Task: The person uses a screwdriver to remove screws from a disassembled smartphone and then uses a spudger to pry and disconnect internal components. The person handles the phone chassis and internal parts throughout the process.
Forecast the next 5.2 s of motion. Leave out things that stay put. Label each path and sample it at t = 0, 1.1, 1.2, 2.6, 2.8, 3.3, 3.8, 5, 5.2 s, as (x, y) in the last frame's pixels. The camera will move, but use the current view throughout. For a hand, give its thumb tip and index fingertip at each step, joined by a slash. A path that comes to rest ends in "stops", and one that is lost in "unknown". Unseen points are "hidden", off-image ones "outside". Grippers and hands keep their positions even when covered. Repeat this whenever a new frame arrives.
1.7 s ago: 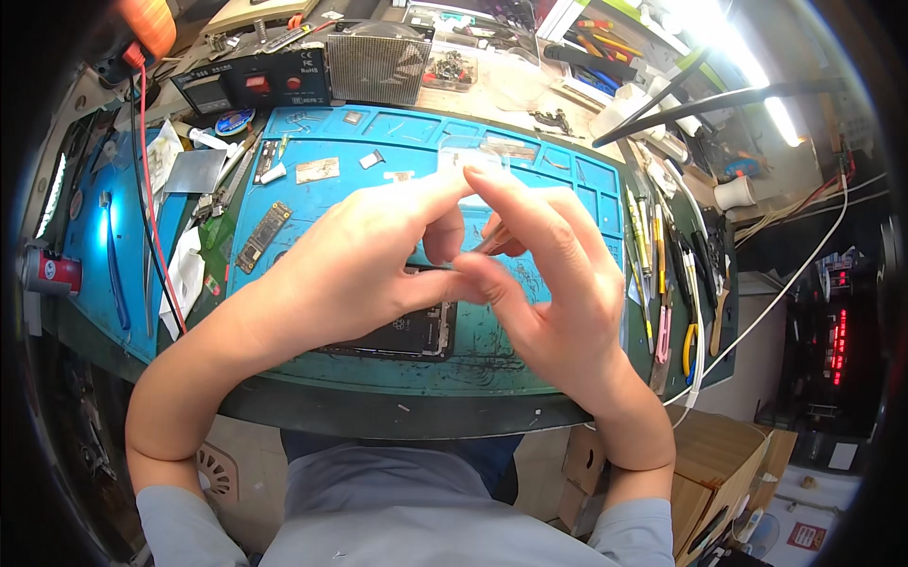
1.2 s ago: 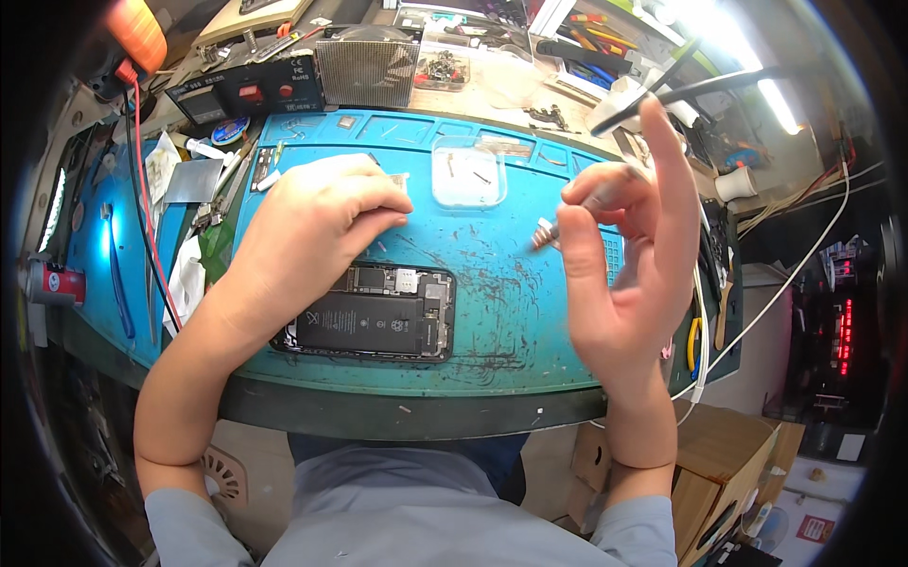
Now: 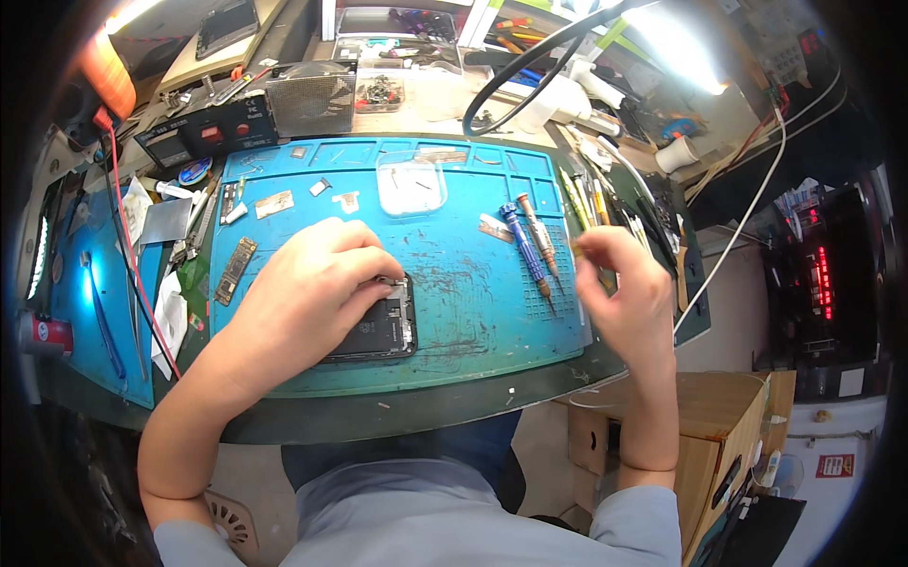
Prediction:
metal tweezers with yellow band: (583, 276) (435, 277) (437, 273) (490, 276) (490, 276) hidden hidden hidden hidden
blue precision screwdriver: (528, 252) (528, 252) (528, 252) (528, 252) (524, 244) (503, 206) (452, 218) hidden hidden
left hand: (379, 294)/(386, 278) (377, 296)/(386, 273) (380, 299)/(389, 276) (376, 303)/(374, 281) (386, 304)/(377, 285) (382, 304)/(374, 282) (386, 303)/(377, 278) (372, 298)/(371, 262) (359, 294)/(356, 256)
right hand: (584, 259)/(584, 242) (473, 275)/(457, 266) (469, 270)/(461, 263) (550, 213)/(560, 202) (520, 234)/(539, 222) (470, 228)/(478, 163) (435, 255)/(436, 160) (404, 266)/(421, 210) (395, 272)/(422, 226)

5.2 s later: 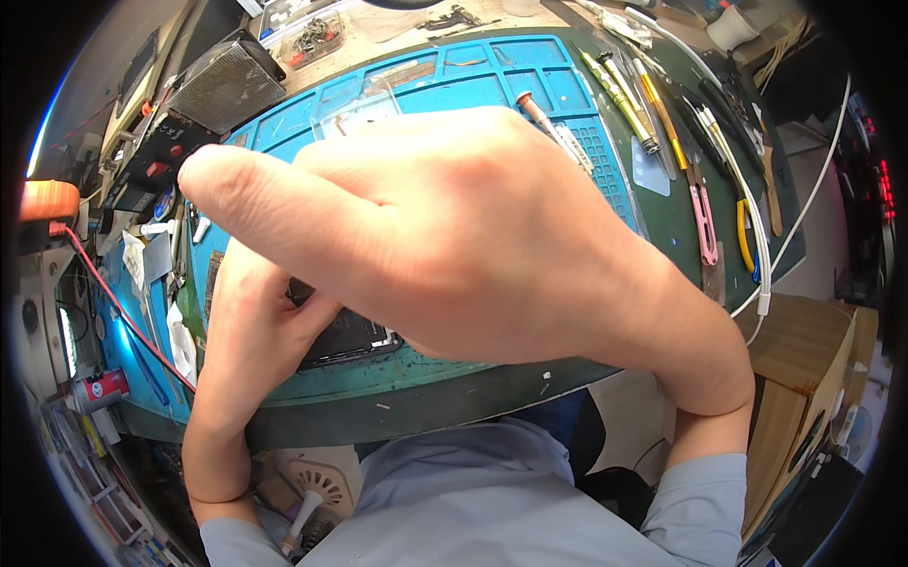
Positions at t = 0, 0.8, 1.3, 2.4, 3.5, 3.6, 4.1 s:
left hand: (343, 274)/(328, 231) (342, 285)/(325, 247) (332, 289)/(317, 242) (339, 289)/(330, 239) (323, 290)/(307, 249) (342, 281)/(328, 241) (347, 279)/(336, 234)
right hand: (306, 270)/(311, 200) (313, 284)/(342, 221) (292, 315)/(304, 263) (304, 298)/(290, 226) (297, 327)/(277, 258) (318, 296)/(302, 232) (318, 287)/(278, 207)

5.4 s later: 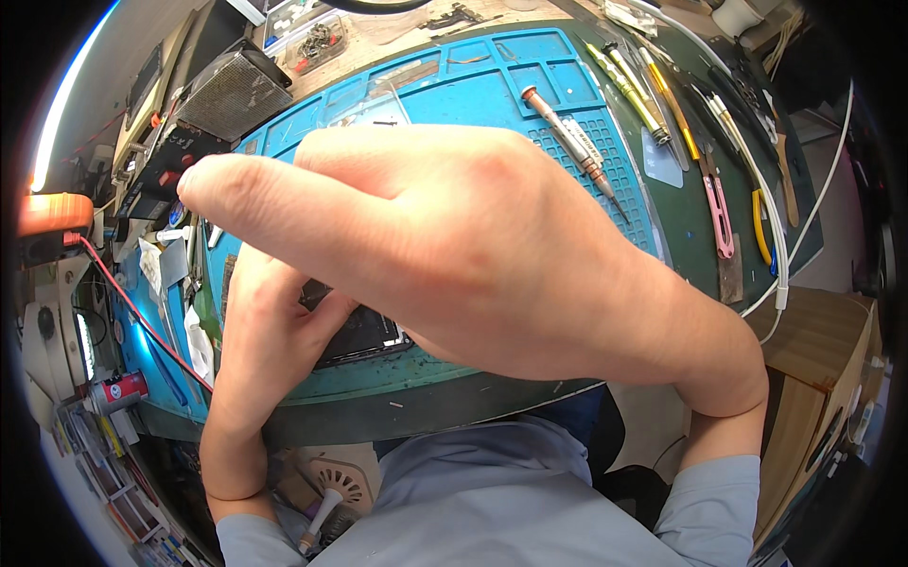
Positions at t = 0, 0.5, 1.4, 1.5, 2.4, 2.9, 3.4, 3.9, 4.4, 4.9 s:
blue precision screwdriver: hidden hidden hidden hidden hidden (276, 181) (286, 190) (275, 198) (305, 168) (343, 136)
left hand: (353, 283)/(344, 240) (349, 283)/(334, 247) (351, 284)/(341, 237) (350, 286)/(342, 239) (351, 282)/(342, 238) (370, 289)/(353, 252) (375, 284)/(355, 250) (368, 288)/(358, 254) (355, 282)/(349, 239) (363, 283)/(353, 247)
right hand: (316, 289)/(294, 213) (323, 293)/(303, 243) (320, 291)/(284, 219) (322, 291)/(282, 217) (328, 293)/(272, 215) (341, 261)/(270, 148) (352, 254)/(280, 147) (347, 273)/(289, 160) (332, 285)/(259, 189) (337, 273)/(275, 176)

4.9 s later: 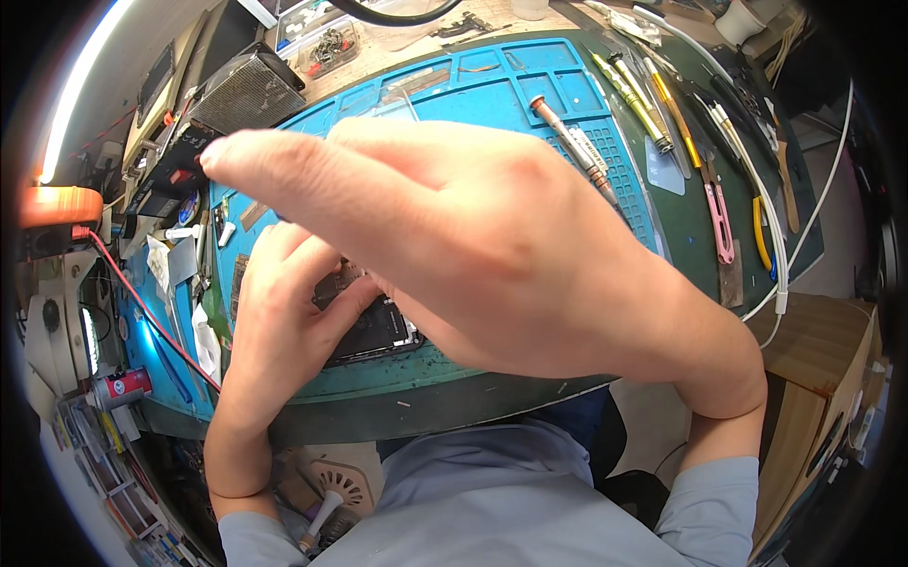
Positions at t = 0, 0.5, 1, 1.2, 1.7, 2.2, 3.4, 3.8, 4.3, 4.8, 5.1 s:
blue precision screwdriver: (363, 140) (406, 112) (400, 129) (401, 117) (398, 127) (428, 137) (424, 140) (416, 153) (411, 159) (383, 197) (297, 233)
left hand: (374, 284)/(364, 249) (375, 273)/(356, 239) (368, 260)/(356, 250) (354, 250)/(345, 237) (347, 240)/(339, 225) (344, 240)/(333, 217) (364, 243)/(344, 199) (353, 230)/(341, 214) (359, 233)/(344, 216) (328, 251)/(328, 226) (353, 288)/(343, 269)
right hand: (353, 272)/(296, 176) (394, 156)/outside (380, 172)/outside (375, 163)/outside (377, 148)/outside (428, 165)/outside (413, 176)/outside (403, 194)/outside (406, 202)/outside (380, 232)/(352, 47) (318, 269)/(227, 145)

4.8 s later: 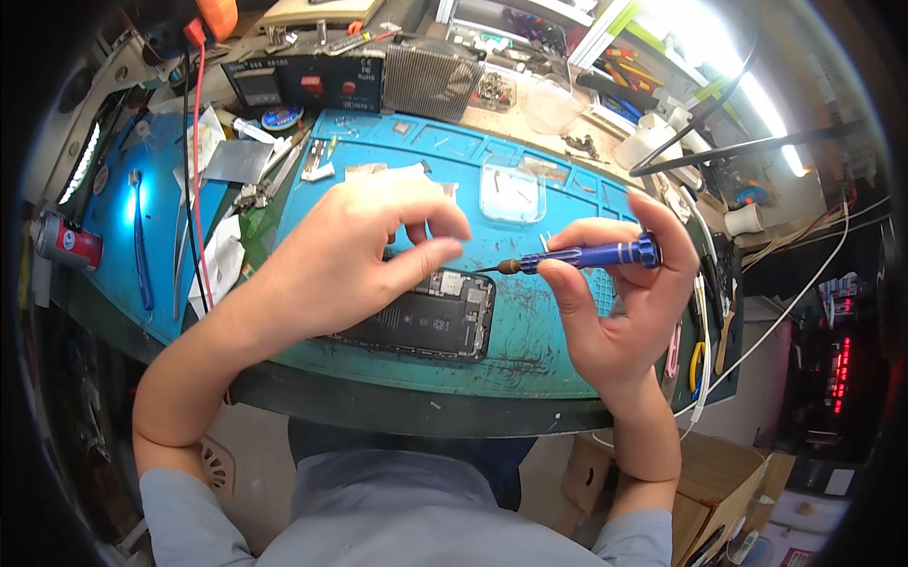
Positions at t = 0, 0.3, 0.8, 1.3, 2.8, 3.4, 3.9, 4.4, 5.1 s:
blue precision screwdriver: (575, 258) (512, 242) (493, 239) hidden (471, 261) (462, 269) (464, 262) (457, 270) (491, 255)
left hand: (440, 253)/(452, 235) (437, 292)/(440, 274) (427, 289)/(436, 271) unknown
right hand: (536, 272)/(627, 180) (473, 269)/(526, 151) (457, 261)/(498, 148) unknown

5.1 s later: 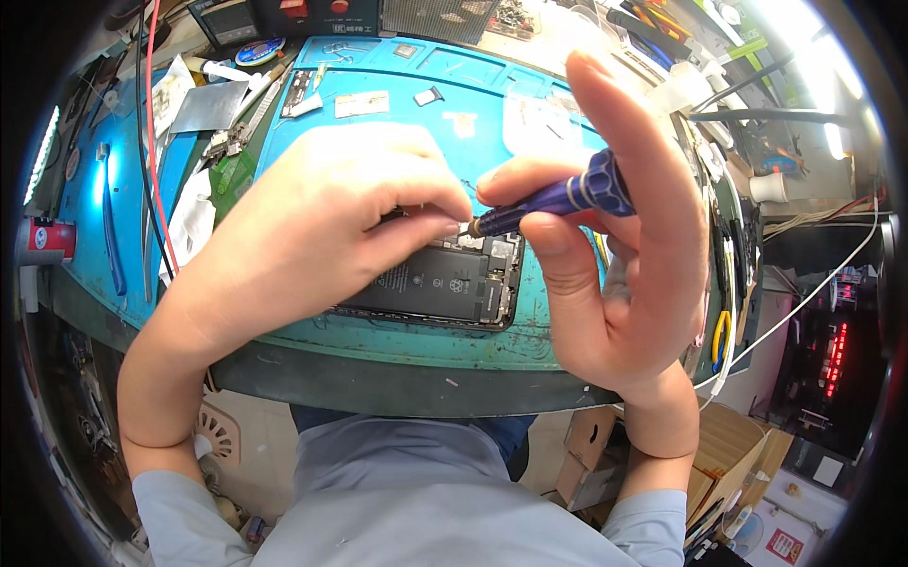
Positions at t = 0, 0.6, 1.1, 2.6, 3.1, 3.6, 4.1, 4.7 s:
blue precision screwdriver: (550, 201) (513, 208) (514, 214) (494, 240) (496, 252) (655, 218) (669, 224) (669, 224)
left hand: (428, 230)/(441, 207) (428, 254)/(443, 222) (426, 255)/(444, 219) (433, 255)/(430, 216) (423, 248)/(426, 214) (444, 247)/(462, 210) (434, 340)/(511, 243) (436, 336)/(505, 244)
right hand: (510, 241)/(576, 61) (495, 248)/(523, 80) (514, 229)/(478, 119) (474, 258)/(449, 176) (477, 249)/(436, 162) (642, 225)/(651, 192) (601, 256)/(605, 207) (665, 235)/(680, 214)

